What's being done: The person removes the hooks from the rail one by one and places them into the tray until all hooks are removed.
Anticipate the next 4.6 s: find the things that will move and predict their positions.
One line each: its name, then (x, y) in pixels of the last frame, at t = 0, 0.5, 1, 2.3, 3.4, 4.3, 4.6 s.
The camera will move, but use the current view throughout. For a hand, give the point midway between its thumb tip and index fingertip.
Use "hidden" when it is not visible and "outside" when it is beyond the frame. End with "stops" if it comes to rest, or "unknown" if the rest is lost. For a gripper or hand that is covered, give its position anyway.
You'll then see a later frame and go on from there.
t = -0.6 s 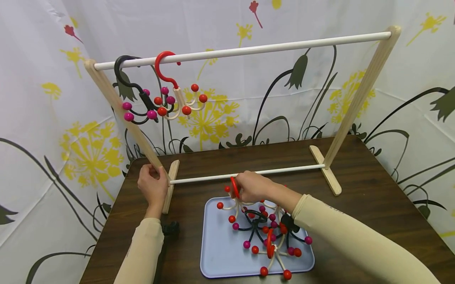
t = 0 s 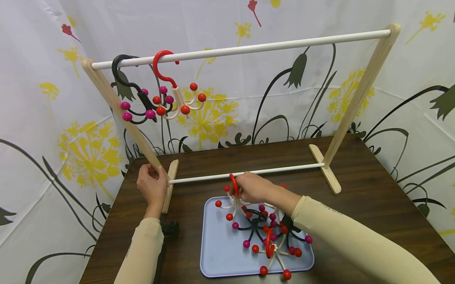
red and cream hook with red balls: (237, 198) (239, 202) (242, 206) stops
right hand: (227, 195) (231, 198) (233, 203) (243, 182) (184, 94) (168, 93) (168, 93)

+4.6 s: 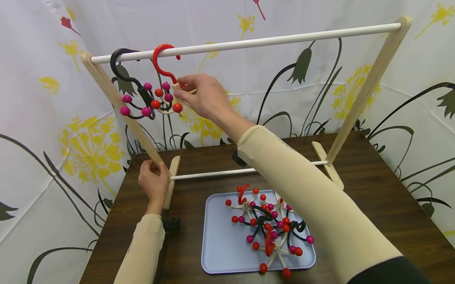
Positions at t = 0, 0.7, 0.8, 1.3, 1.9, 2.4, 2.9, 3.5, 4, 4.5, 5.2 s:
red and cream hook with red balls: (176, 84) (184, 82) (184, 80) (206, 76) (212, 141) (210, 188) (214, 198) (217, 199) (219, 200) stops
right hand: (168, 88) (174, 87) (177, 85) (195, 82) (201, 144) (196, 187) (202, 196) (207, 198) (211, 201) (209, 200) (207, 178)

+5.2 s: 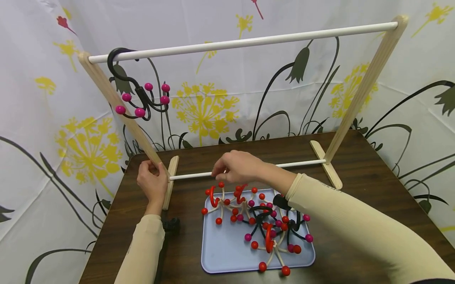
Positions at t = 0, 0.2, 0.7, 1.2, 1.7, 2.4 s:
right hand: (207, 178) (198, 157) (145, 96) (132, 94) (133, 101) (139, 92)

